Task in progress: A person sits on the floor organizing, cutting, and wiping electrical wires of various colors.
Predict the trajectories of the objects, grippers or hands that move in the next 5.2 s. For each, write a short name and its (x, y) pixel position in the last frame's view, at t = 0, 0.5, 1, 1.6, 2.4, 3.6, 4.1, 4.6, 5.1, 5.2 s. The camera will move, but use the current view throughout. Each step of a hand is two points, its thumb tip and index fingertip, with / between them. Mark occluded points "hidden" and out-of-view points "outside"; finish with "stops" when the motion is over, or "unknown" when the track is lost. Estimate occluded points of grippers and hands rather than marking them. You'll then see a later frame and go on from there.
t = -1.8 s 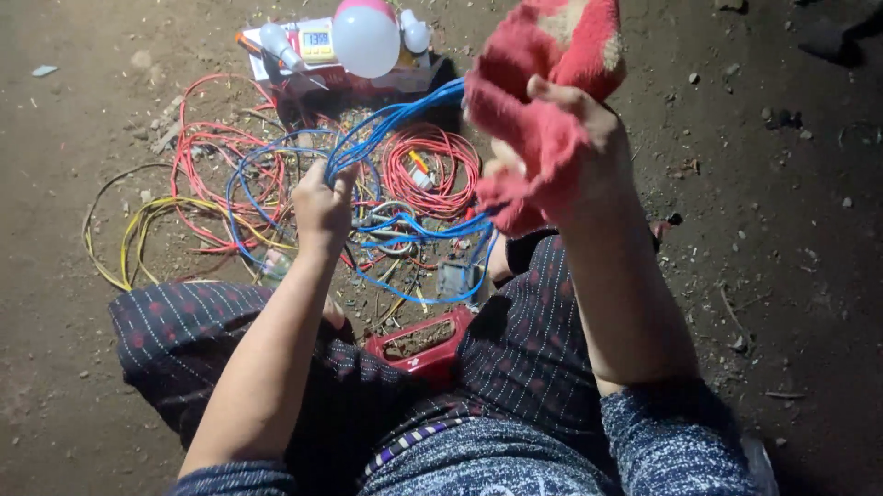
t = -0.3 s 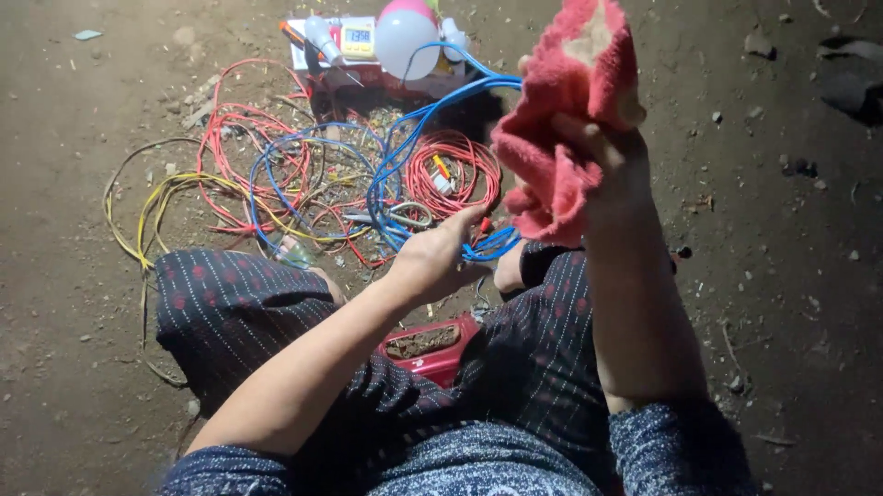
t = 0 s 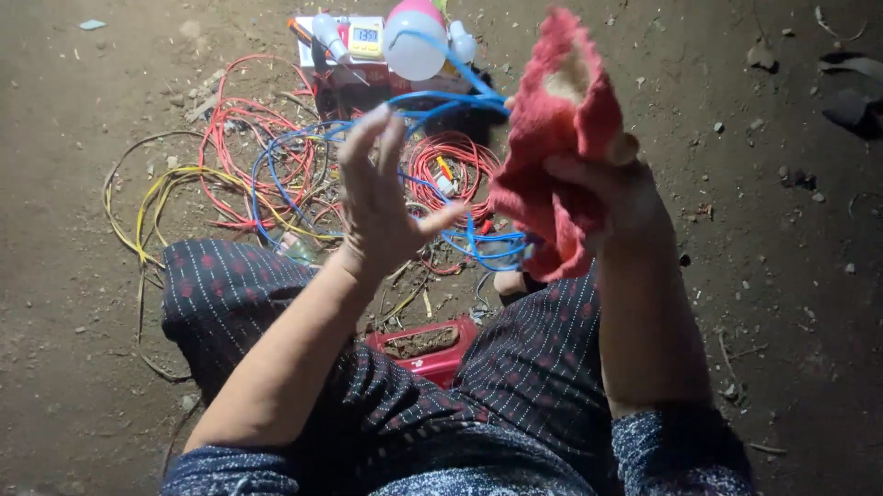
red and beige cloth: (559, 145) (650, 136) (569, 137) (531, 161) (389, 257) (482, 219) (513, 170) (522, 171) (515, 153) (500, 160)
blue cable with socket box: (462, 165) (490, 181) (424, 173) (411, 182) (381, 148) (438, 220) (464, 219) (473, 208) (442, 181) (427, 181)
left hand: (471, 195)/(408, 125) (403, 179)/(397, 176) (285, 123)/(329, 165) (332, 141)/(334, 175) (326, 107)/(349, 159) (409, 187)/(410, 202) (441, 199)/(437, 230) (433, 212)/(429, 244) (378, 165)/(382, 184) (356, 144)/(365, 169)
right hand: (567, 169)/(575, 139) (563, 158)/(652, 55) (566, 135)/(553, 135) (541, 173)/(548, 168) (385, 263)/(388, 253) (432, 243)/(446, 123) (476, 161)/(468, 151) (539, 145)/(521, 138) (520, 140)/(520, 148) (501, 144)/(498, 152)

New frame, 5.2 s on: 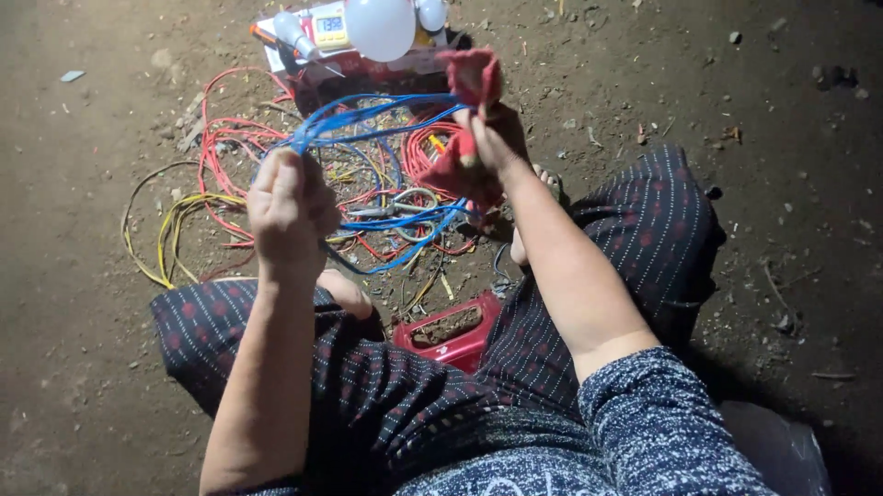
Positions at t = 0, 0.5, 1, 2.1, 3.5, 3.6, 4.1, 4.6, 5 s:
red and beige cloth: (466, 131) (475, 134) (408, 177) (479, 162) (433, 218) (455, 180) (494, 152) (491, 156) (442, 186)
blue cable with socket box: (386, 172) (347, 166) (359, 189) (347, 164) (362, 189) (361, 189) (403, 208) (384, 217) (371, 205)
left hand: (287, 155)/(304, 178) (270, 133)/(293, 156) (318, 155)/(333, 177) (267, 197)/(284, 210) (285, 164)/(307, 198) (284, 164)/(304, 192) (350, 232)/(363, 248) (338, 218)/(357, 231) (327, 152)/(345, 157)
right hand: (463, 113)/(464, 122) (464, 130)/(472, 98) (413, 176)/(391, 128) (490, 148)/(461, 70) (415, 212)/(407, 188) (430, 158)/(423, 139) (483, 122)/(477, 97) (473, 139)/(455, 101) (403, 198)/(415, 187)

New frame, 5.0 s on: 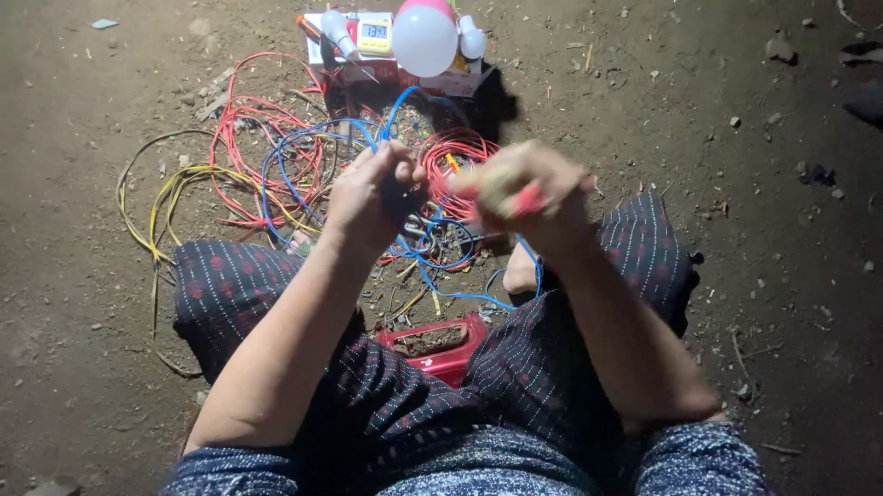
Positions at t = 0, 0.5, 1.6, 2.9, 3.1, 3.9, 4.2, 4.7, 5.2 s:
red and beige cloth: (506, 193) (455, 272) (546, 165) (562, 155) (554, 166) (552, 161) (535, 193) (538, 186) (418, 274)
blue cable with socket box: (414, 200) (408, 187) (441, 164) (439, 183) (437, 188) (435, 153) (404, 161) (398, 171) (393, 166)
left hand: (385, 141)/(400, 149) (365, 126)/(379, 147) (313, 179)/(318, 161) (369, 172)/(397, 201) (369, 180)/(395, 217) (346, 149)/(355, 172) (289, 110)/(293, 162) (281, 120)/(292, 174) (283, 120)/(305, 159)
right hand: (470, 197)/(478, 190) (434, 284)/(437, 273) (573, 128)/(581, 120) (543, 111)/(562, 105) (526, 118)/(550, 117) (566, 105)/(576, 95) (533, 138)/(539, 151) (546, 136)/(548, 119) (421, 286)/(391, 226)

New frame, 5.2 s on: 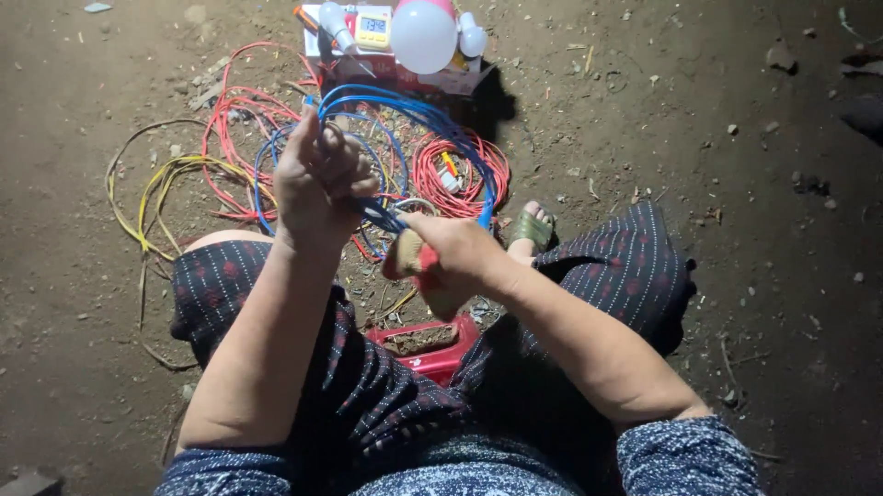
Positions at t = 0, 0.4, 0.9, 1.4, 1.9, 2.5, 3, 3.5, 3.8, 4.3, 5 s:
red and beige cloth: (425, 269) (423, 267) (483, 198) (471, 203) (546, 181) (436, 196) (405, 249) (571, 271) (567, 249) (559, 167) (576, 166)
blue cable with socket box: (407, 158) (412, 155) (414, 210) (408, 204) (430, 137) (421, 171) (412, 215) (439, 205) (456, 199) (447, 149) (443, 138)
left hand: (301, 105)/(321, 146) (340, 130)/(389, 138) (435, 191)/(428, 214) (402, 211)/(395, 213) (353, 114)/(369, 115) (448, 198)/(456, 191) (450, 203)/(461, 223) (401, 196)/(402, 195) (410, 204)/(405, 206) (377, 116)/(400, 134) (378, 135)/(393, 129)
right hand: (427, 281)/(400, 219) (410, 243)/(410, 217) (473, 205)/(443, 151) (446, 199)/(448, 176) (537, 155)/(524, 122) (422, 189)/(427, 136) (418, 229)/(397, 205) (551, 228)/(537, 208) (565, 196)/(568, 200) (546, 112)/(559, 122) (561, 135)/(561, 98)

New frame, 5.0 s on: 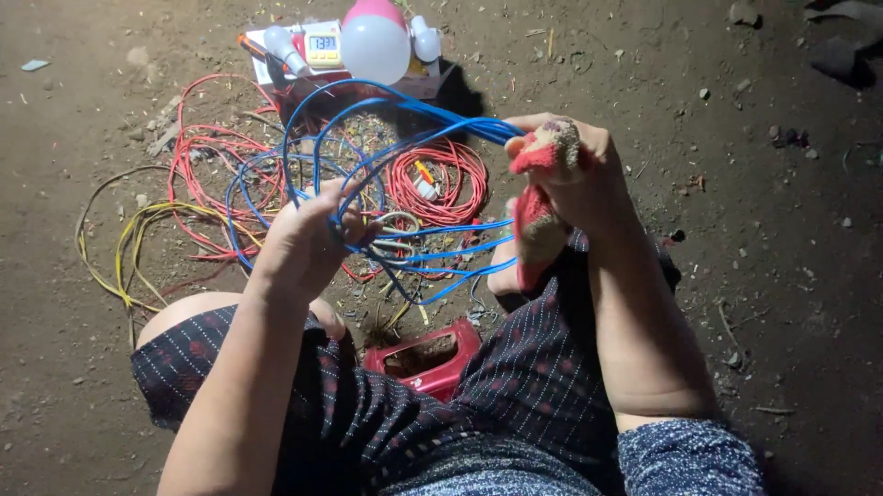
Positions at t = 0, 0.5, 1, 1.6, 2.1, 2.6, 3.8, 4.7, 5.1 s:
red and beige cloth: (542, 193) (540, 183) (518, 205) (543, 218) (548, 235) (560, 221) (427, 250) (449, 240) (474, 243)
blue cable with socket box: (400, 186) (436, 139) (440, 126) (416, 149) (390, 161) (411, 153) (347, 172) (364, 233) (385, 236)
left hand: (332, 196)/(348, 183) (334, 198)/(333, 184) (443, 182)/(477, 201) (359, 158)/(349, 160) (350, 166)/(322, 121) (372, 148)/(339, 119) (239, 166)/(255, 191) (343, 210)/(348, 253) (372, 235)/(362, 268)
right hand: (522, 162)/(515, 126) (536, 129)/(541, 98) (512, 155)/(534, 150) (532, 176)/(531, 138) (529, 209)/(520, 192) (532, 190)/(521, 158) (384, 261)/(371, 241) (418, 193)/(415, 148) (434, 186)/(455, 200)

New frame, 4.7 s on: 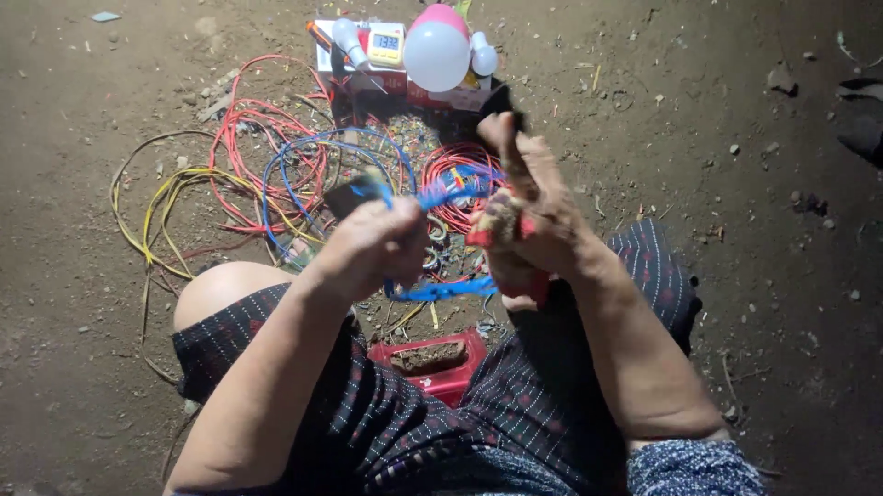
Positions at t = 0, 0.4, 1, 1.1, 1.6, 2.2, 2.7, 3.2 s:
red and beige cloth: (510, 248) (525, 255) (430, 228) (430, 227) (481, 175) (474, 198) (557, 129) (625, 129)
blue cable with socket box: (428, 227) (440, 234) (406, 275) (413, 281) (418, 225) (391, 184) (411, 143) (414, 188)
left hand: (410, 201)/(405, 243) (429, 231)/(410, 261) (418, 264)/(401, 260) (421, 261)/(406, 256) (411, 191)/(405, 220) (279, 139)/(312, 176) (242, 115)/(289, 116) (394, 166)/(397, 150)
right hand: (486, 198)/(497, 154) (496, 194)/(515, 211) (432, 253)/(397, 224) (434, 245)/(397, 216) (513, 148)/(515, 132) (460, 206)/(466, 144) (600, 106)/(582, 115) (673, 139)/(729, 75)

